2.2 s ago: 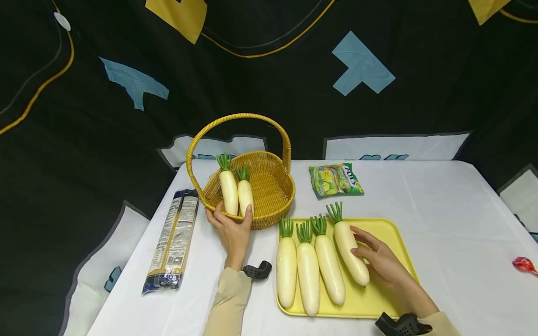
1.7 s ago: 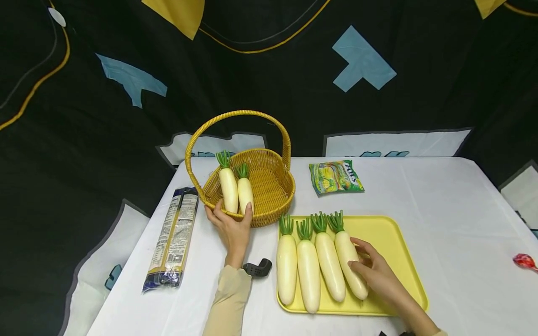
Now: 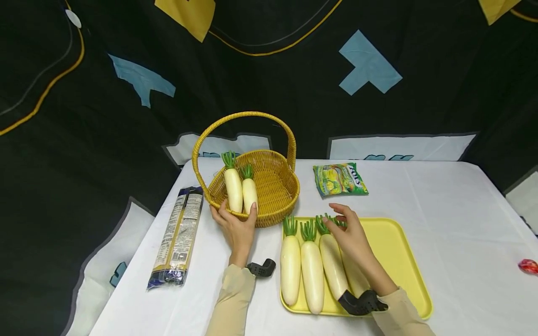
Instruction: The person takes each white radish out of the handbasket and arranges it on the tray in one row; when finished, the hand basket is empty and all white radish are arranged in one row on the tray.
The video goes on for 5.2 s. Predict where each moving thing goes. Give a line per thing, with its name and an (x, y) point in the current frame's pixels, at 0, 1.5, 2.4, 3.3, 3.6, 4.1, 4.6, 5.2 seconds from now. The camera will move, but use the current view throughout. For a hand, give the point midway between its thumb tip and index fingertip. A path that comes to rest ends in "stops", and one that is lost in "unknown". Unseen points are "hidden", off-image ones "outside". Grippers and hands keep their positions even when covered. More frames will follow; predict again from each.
white radish with green top: (250, 195) (250, 195) (250, 195) (250, 195) (251, 195) (250, 194) (249, 190) (256, 181)
right hand: (319, 210) (250, 178) (245, 186) (244, 186) (246, 186) (246, 183) (246, 180) (254, 172)

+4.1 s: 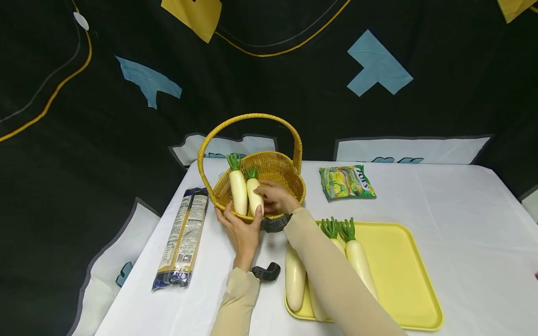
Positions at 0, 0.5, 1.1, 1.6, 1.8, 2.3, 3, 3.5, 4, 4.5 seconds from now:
white radish with green top: (255, 196) (253, 192) (261, 183) (269, 183) (276, 185) (321, 201) (379, 263) (382, 274) (383, 275) hidden
right hand: (251, 185) (251, 182) (259, 174) (269, 172) (276, 173) (320, 187) (375, 241) (373, 251) (371, 246) (344, 216)

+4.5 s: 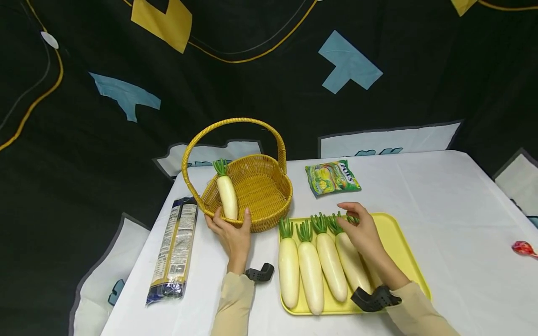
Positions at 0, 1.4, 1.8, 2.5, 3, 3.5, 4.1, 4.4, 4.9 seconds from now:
white radish with green top: (227, 197) (227, 197) (228, 196) (228, 196) (232, 193) (237, 182) (250, 186) (291, 202) (378, 237)
right hand: (330, 211) (230, 184) (224, 193) (225, 193) (230, 187) (238, 175) (252, 178) (291, 189) (375, 223)

